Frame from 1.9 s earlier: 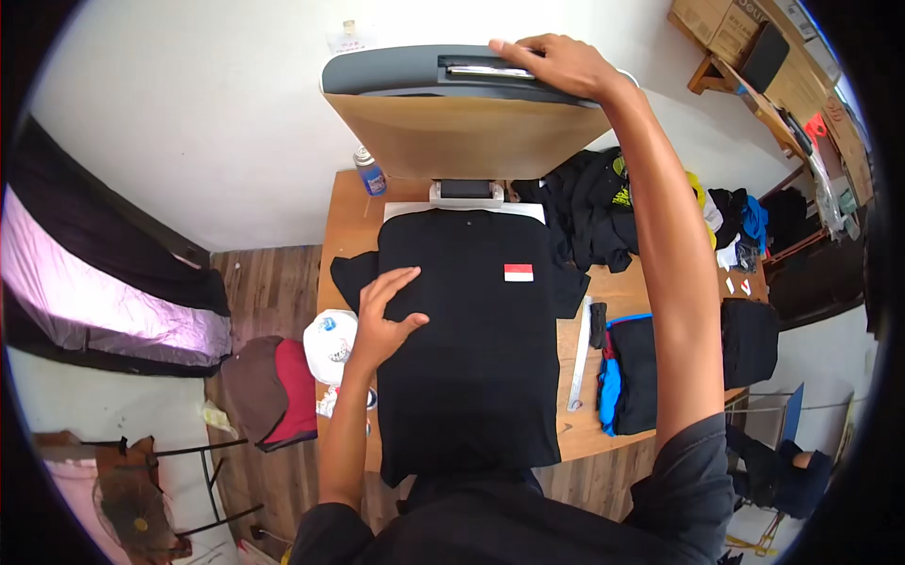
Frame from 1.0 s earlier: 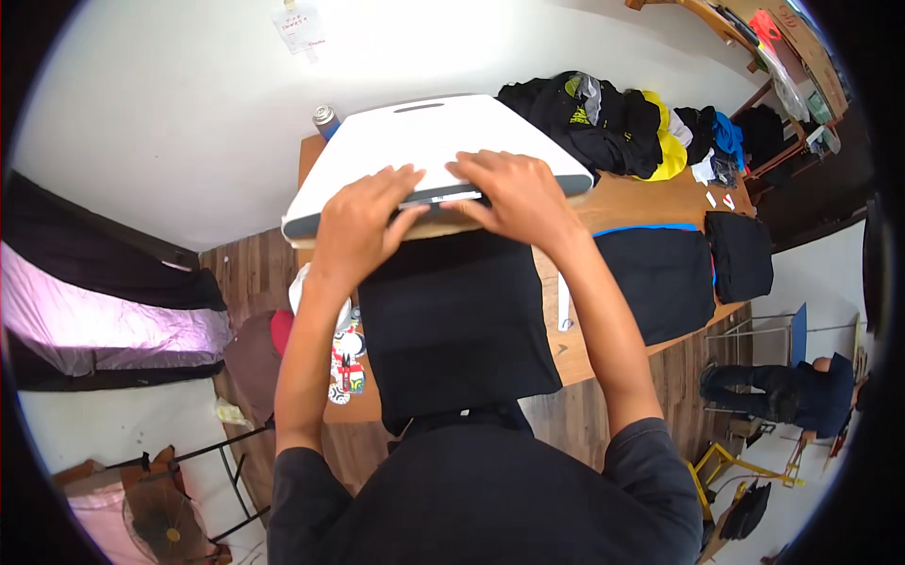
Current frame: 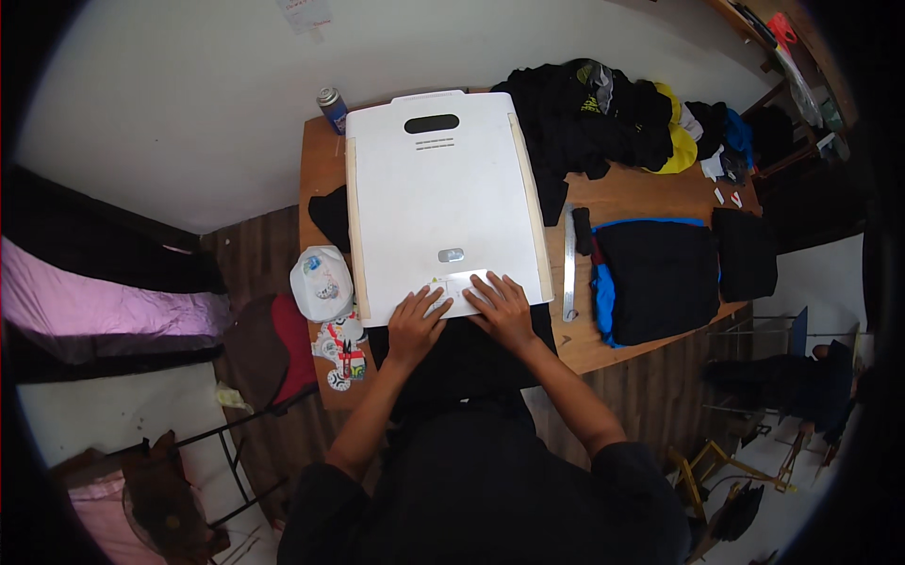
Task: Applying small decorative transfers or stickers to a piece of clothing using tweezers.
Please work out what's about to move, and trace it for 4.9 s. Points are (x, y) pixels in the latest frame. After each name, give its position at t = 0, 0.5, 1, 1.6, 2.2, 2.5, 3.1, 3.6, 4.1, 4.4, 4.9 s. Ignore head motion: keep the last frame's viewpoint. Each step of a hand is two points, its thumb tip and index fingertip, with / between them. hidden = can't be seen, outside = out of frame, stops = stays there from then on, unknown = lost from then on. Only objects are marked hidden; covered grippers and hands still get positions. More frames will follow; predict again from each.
white heat press lid: (445, 206) (408, 185) stops
white plastic container: (321, 282) (321, 282) (321, 282) (321, 282) (321, 282) (321, 282) (331, 259) (327, 251) (330, 269) (391, 281) (468, 213)
left hand: (436, 318)/(443, 299) (457, 331)/(444, 298) (449, 326)/(442, 298) outside outside (389, 336)/(402, 341) (322, 299)/(318, 278) (315, 287)/(312, 283) (322, 322)/(321, 315) (357, 340)/(355, 326) (354, 379)/(355, 378)
right hand: (466, 314)/(461, 290) (452, 275)/(449, 249) (459, 272)/(454, 248) (466, 220)/(459, 205) (476, 200)/(470, 189) (492, 204)/(490, 190) (412, 367)/(412, 353) (406, 372)/(407, 354) (418, 354)/(418, 339) (410, 312)/(423, 289) (486, 239)/(506, 228)

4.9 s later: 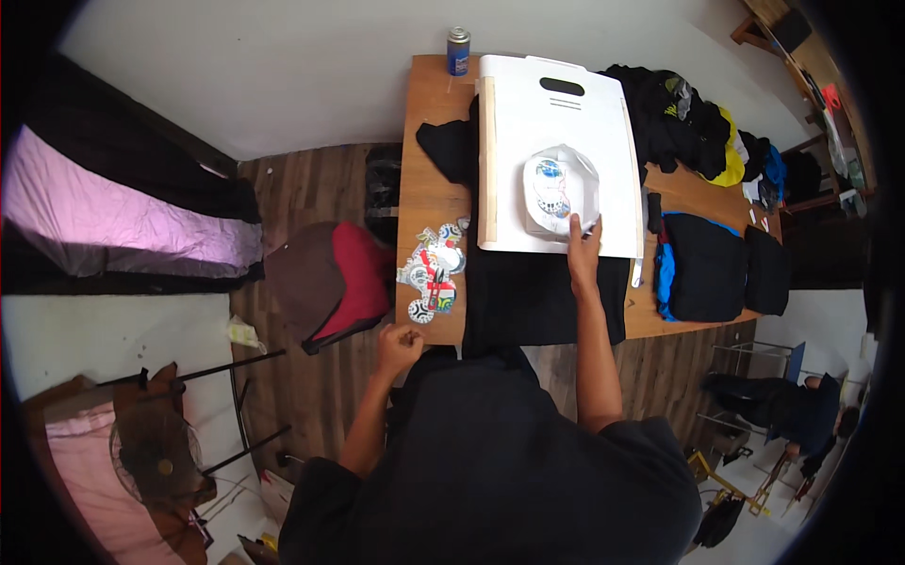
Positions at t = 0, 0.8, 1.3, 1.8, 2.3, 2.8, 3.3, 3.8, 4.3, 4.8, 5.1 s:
red-handled thread snips: (436, 285) (452, 282) (489, 305) (514, 370) (526, 353) (516, 348) (474, 314) (475, 321) (488, 330) stops
round black-and-white patch: (420, 311) (420, 311) (420, 311) (420, 311) (420, 311) (415, 306) (409, 297) (421, 260) (440, 231) stops
left hand: (410, 335)/(411, 334) (397, 388)/(398, 393) (403, 375)/(399, 383) (408, 305)/(407, 308) (420, 305)/(401, 296) (410, 306)/(404, 301) (404, 297)/(400, 293) (414, 264)/(405, 262) (443, 241)/(436, 232) (410, 279)/(395, 270) (410, 301)/(397, 293)
right hand: (571, 218)/(584, 212) (448, 286)/(456, 272) (492, 310)/(495, 298) (505, 367)/(510, 372) (513, 352)/(523, 362) (501, 344)/(510, 352) (461, 314)/(470, 318) (466, 320)/(472, 320) (477, 328)/(482, 329) stops

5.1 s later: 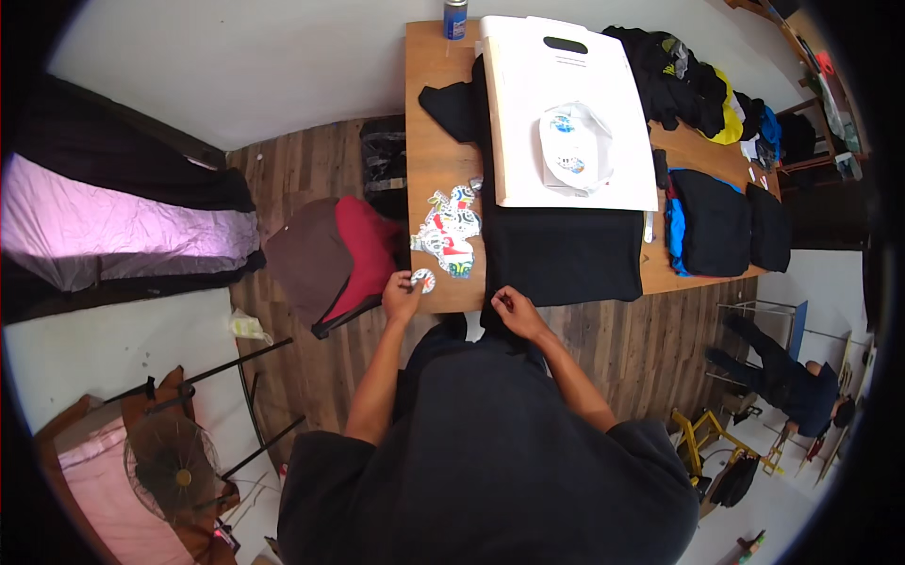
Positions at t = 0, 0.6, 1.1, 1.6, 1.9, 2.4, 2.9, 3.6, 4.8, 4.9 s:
white plastic container: (575, 145) (545, 146) (538, 161) (563, 161) stops
red-handled thread snips: (502, 298) (589, 169) (580, 177) (571, 206) (578, 191) (574, 177) (560, 178) (571, 183) (574, 181) (579, 184)
round white patch with orange and black print: (423, 281) (407, 267) (521, 214) (545, 199) (545, 195) (544, 188) (545, 192) (550, 188) (542, 179) (543, 178)
left hand: (415, 277)/(400, 271) (399, 265)/(390, 267) (499, 216)/(484, 213) (521, 196)/(509, 180) (524, 189)/(514, 174) (522, 183)/(512, 170) (526, 191)/(517, 179) (530, 190)/(519, 172) (517, 182)/(509, 170) (517, 183)/(509, 171)
right hand: (488, 297)/(493, 297) (568, 159)/(578, 164) (564, 170)/(566, 172) (564, 202)/(545, 197) (550, 192)/(544, 188) (558, 166)/(543, 174) (540, 171)/(531, 179) (545, 180)/(543, 188) (549, 183)/(546, 170) (550, 186)/(543, 174)

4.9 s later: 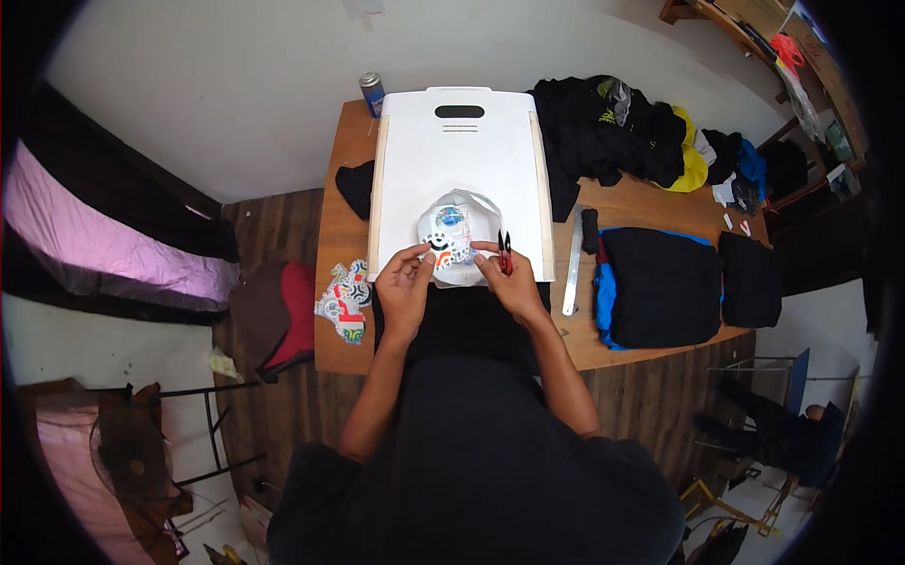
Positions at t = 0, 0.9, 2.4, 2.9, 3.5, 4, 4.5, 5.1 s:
red-handled thread snips: (505, 253) (468, 264) hidden hidden (468, 263) stops
right hand: (471, 256)/(468, 245) (472, 269)/(451, 281) unknown

